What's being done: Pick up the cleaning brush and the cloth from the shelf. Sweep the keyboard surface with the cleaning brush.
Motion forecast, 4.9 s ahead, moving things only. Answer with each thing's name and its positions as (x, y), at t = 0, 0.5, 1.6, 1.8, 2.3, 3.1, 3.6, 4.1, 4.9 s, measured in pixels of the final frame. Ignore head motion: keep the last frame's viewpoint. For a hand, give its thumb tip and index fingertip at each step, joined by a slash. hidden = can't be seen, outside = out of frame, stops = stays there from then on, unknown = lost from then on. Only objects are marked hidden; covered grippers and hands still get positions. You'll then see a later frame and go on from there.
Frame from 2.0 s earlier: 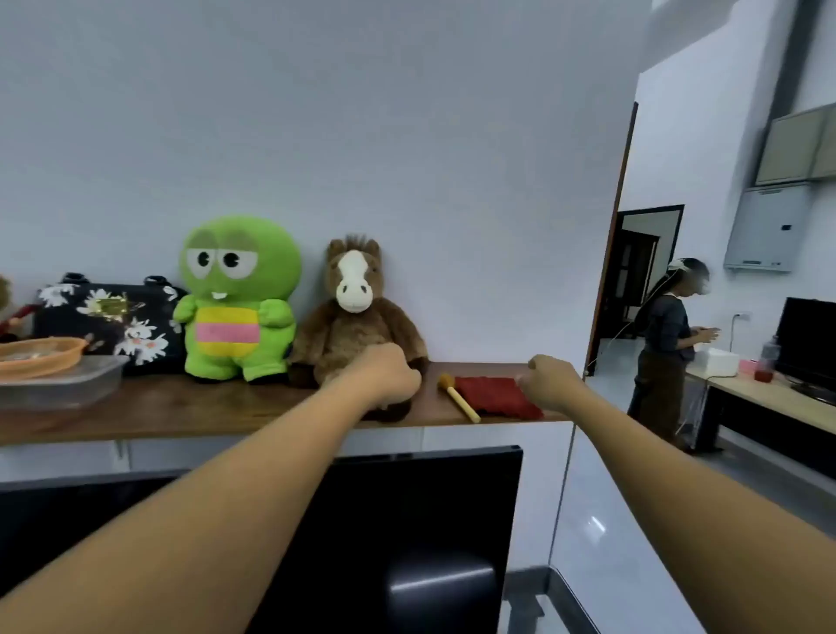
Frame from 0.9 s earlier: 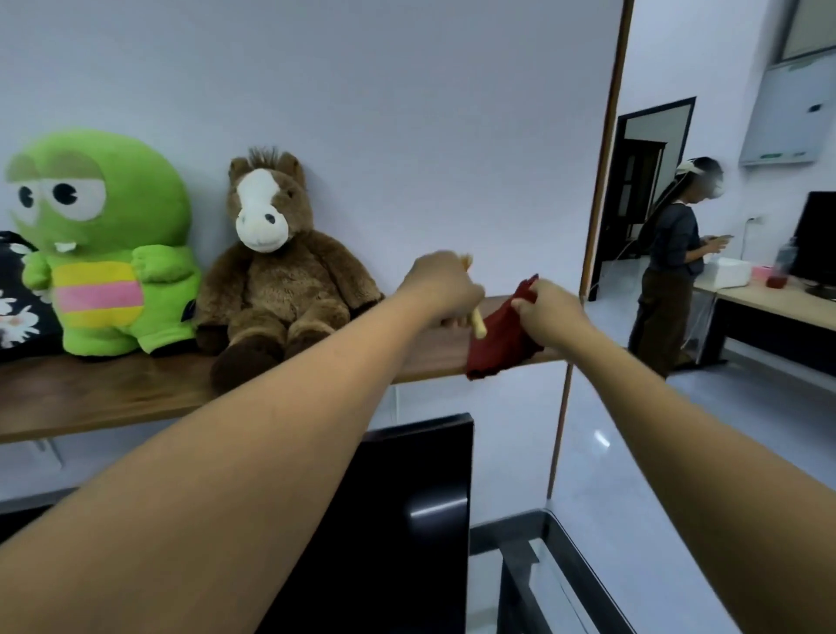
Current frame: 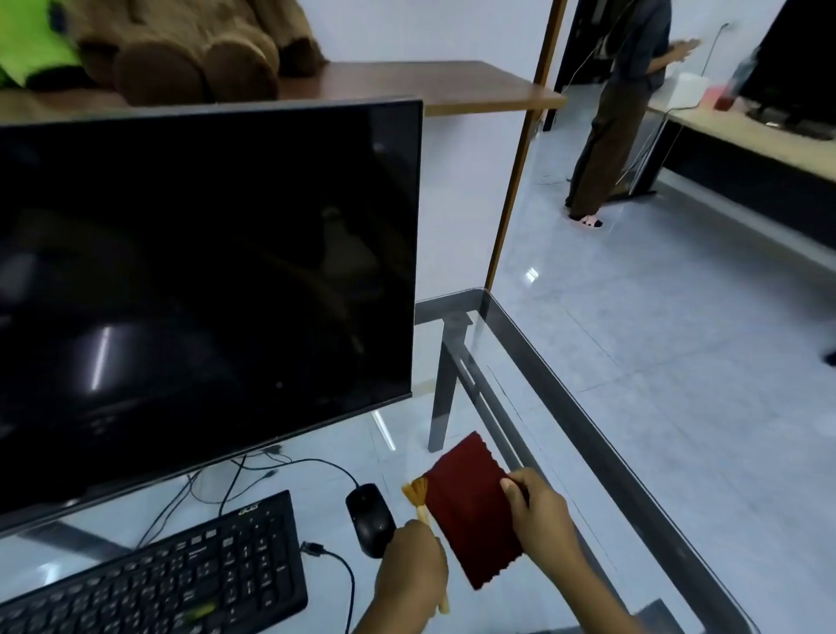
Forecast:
small yellow-handled brush: (426, 526) (423, 529) outside outside outside outside outside outside outside
dark red cloth: (473, 510) (483, 510) (507, 498) stops
left hand: (428, 534)/(423, 540) (434, 527)/(424, 547) outside outside outside outside outside outside outside
right hand: (506, 479)/(503, 493) (499, 517)/(504, 495) (2, 585)/(8, 587) outside outside outside (1, 563)/outside outside outside

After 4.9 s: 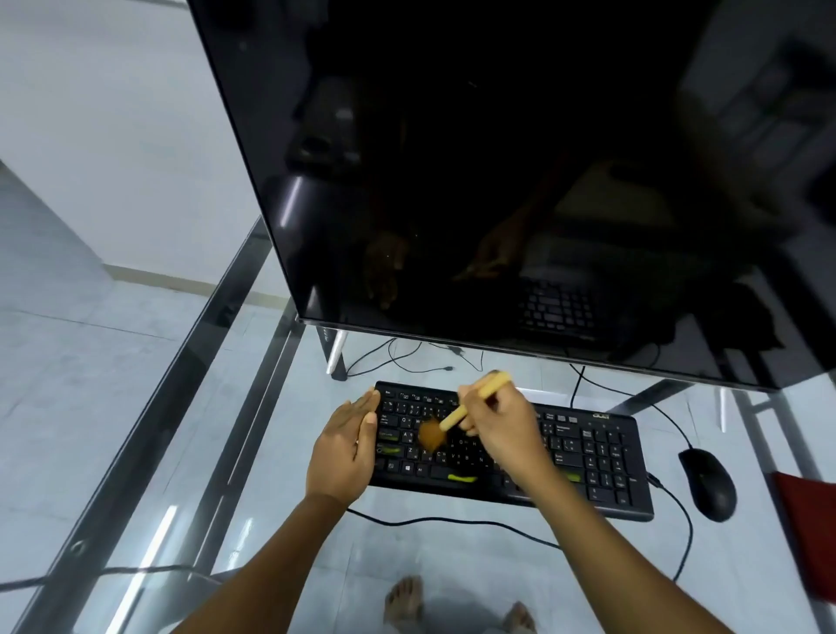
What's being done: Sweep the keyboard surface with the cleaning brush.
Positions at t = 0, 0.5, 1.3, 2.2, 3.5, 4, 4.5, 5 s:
small yellow-handled brush: (464, 410) (405, 389) (504, 408) (531, 449) (603, 420) (665, 438) (680, 462) (667, 507)
left hand: (368, 414)/(375, 390) (369, 415)/(377, 392) (376, 416)/(378, 392) (474, 412)/(475, 385) (501, 423)/(497, 392) (538, 493)/(530, 449) stops
right hand: (463, 389)/(467, 401) (410, 379)/(407, 386) (502, 404)/(497, 411) (536, 440)/(530, 442) (608, 416)/(600, 416) (668, 435)/(660, 434) (688, 464)/(678, 460) (686, 502)/(675, 499)

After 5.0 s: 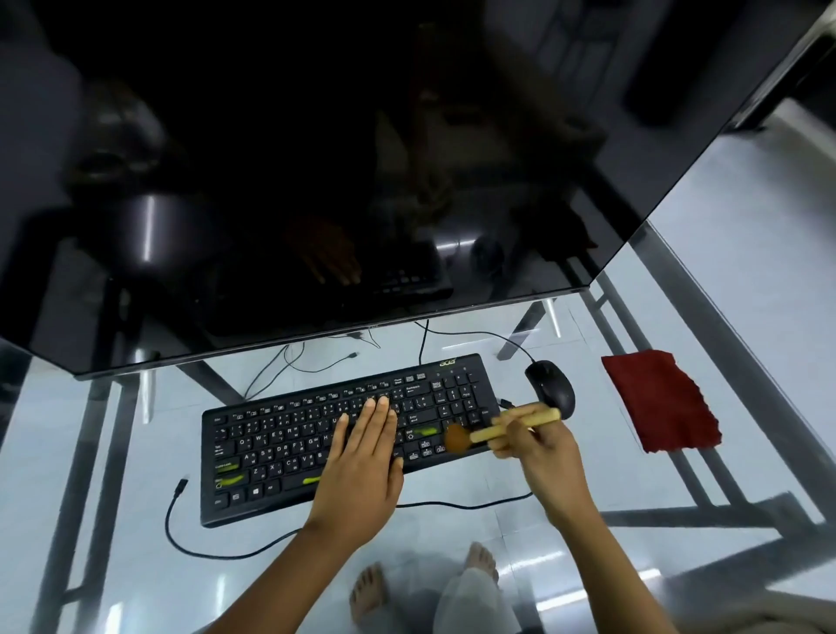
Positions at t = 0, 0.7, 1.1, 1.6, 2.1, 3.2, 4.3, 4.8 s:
small yellow-handled brush: (502, 429) (504, 401) (476, 358) (480, 363) (492, 391) (516, 405) (389, 398) (298, 432)
left hand: (397, 459)/(388, 416) (398, 460)/(386, 421) (397, 460)/(385, 421) (398, 459)/(387, 419) (405, 444)/(392, 405) (406, 440)/(394, 396) (298, 443)/(272, 398) (214, 445)/(193, 406)
right hand: (515, 418)/(507, 419) (517, 388)/(511, 390) (477, 357)/(469, 360) (487, 359)/(478, 363) (499, 374)/(495, 382) (517, 388)/(514, 398) (387, 382)/(385, 394) (298, 420)/(293, 430)

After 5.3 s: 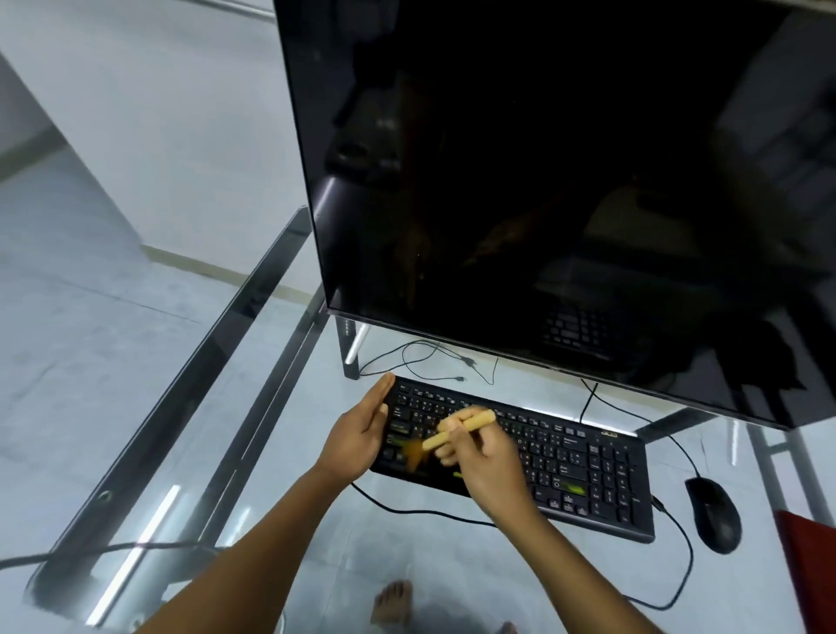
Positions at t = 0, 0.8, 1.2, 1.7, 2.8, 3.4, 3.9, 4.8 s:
small yellow-handled brush: (448, 435) (446, 392) (457, 386) (501, 418) (487, 390) (550, 411) (543, 434) (558, 457)
left hand: (387, 405)/(393, 374) (392, 410)/(393, 375) (392, 404)/(396, 375) (396, 407)/(397, 375) (441, 441)/(442, 406) (461, 455)/(453, 416) (460, 455)/(454, 415) (423, 422)/(410, 382)
right hand: (451, 423)/(444, 433) (451, 382)/(443, 386) (460, 381)/(452, 385) (501, 415)/(494, 420) (499, 375)/(488, 381) (552, 404)/(547, 411) (548, 428)/(541, 433) (547, 462)/(538, 459)

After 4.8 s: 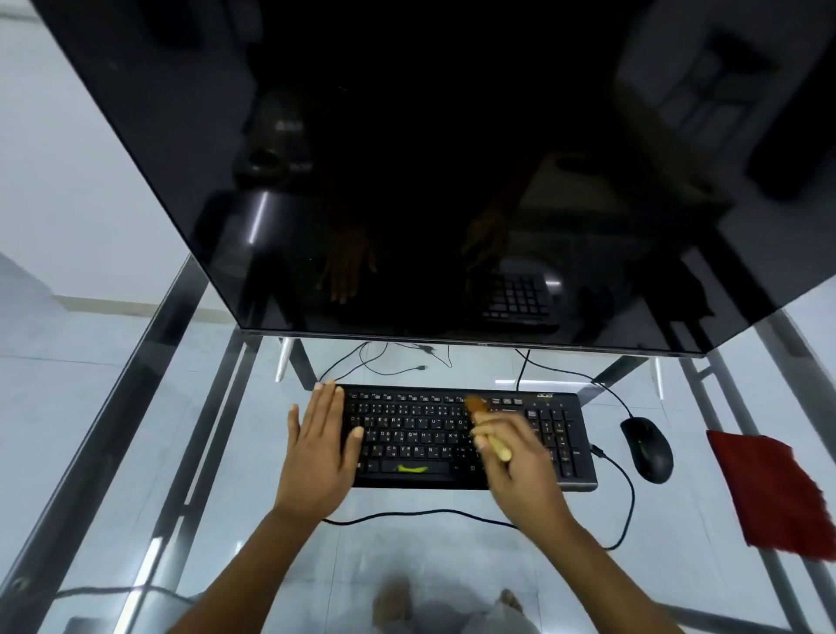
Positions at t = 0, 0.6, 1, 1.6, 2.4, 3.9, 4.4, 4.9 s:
small yellow-handled brush: (489, 431) (374, 470) (379, 457) (367, 383) (394, 402) (488, 444) (513, 427) (518, 399)
left hand: (356, 427)/(340, 388) (321, 448)/(322, 410) (317, 446)/(320, 411) (352, 467)/(320, 409) (351, 458)/(321, 407) (420, 431)/(403, 396) (461, 441)/(442, 388) (488, 470)/(461, 382)
right hand: (479, 439)/(472, 437) (369, 465)/(361, 472) (384, 438)/(378, 448) (366, 377)/(361, 382) (398, 386)/(400, 392) (499, 423)/(494, 430) (514, 404)/(512, 413) (526, 394)/(519, 394)

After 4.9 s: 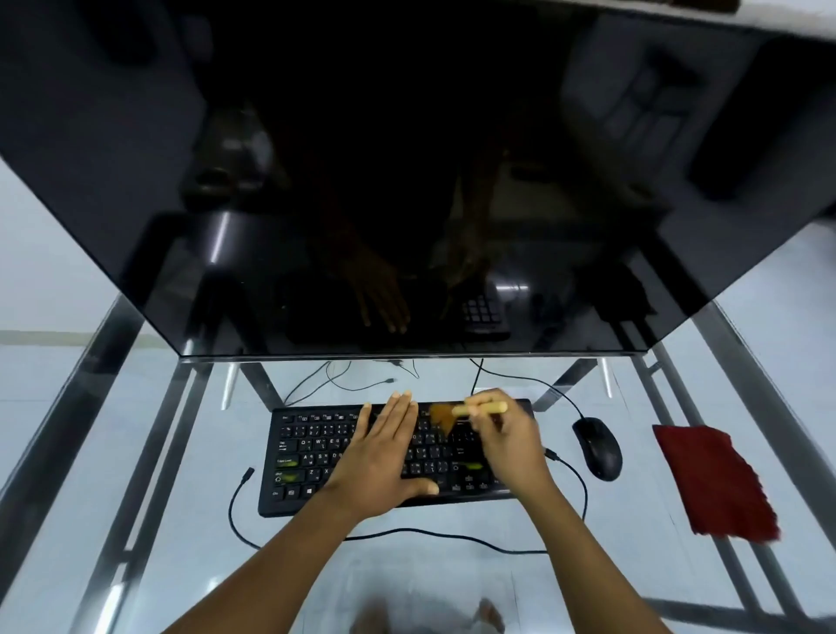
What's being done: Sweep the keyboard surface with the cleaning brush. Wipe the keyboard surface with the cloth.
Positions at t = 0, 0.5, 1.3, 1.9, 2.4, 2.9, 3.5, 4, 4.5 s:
small yellow-handled brush: (468, 410) (540, 415) (560, 442) (581, 453) (666, 455) (656, 481) stops
dark red cloth: (715, 482) (715, 482) (715, 482) (715, 482) (715, 482) (738, 467) (682, 421) (497, 424) (509, 412)
left hand: (442, 485)/(414, 396) (463, 484)/(443, 402) (470, 492)/(450, 406) (475, 483)/(450, 407) (618, 455)/(604, 397) (667, 460)/(641, 408) (568, 452)/(538, 396) (452, 499)/(426, 399) (435, 506)/(423, 403)
right hand: (476, 405)/(468, 405) (545, 416)/(537, 412) (570, 439)/(564, 439) (591, 452)/(586, 447) (672, 473)/(678, 475) (692, 470)/(697, 459) (692, 412)/(675, 397) (486, 448)/(483, 425) (507, 421)/(500, 398)

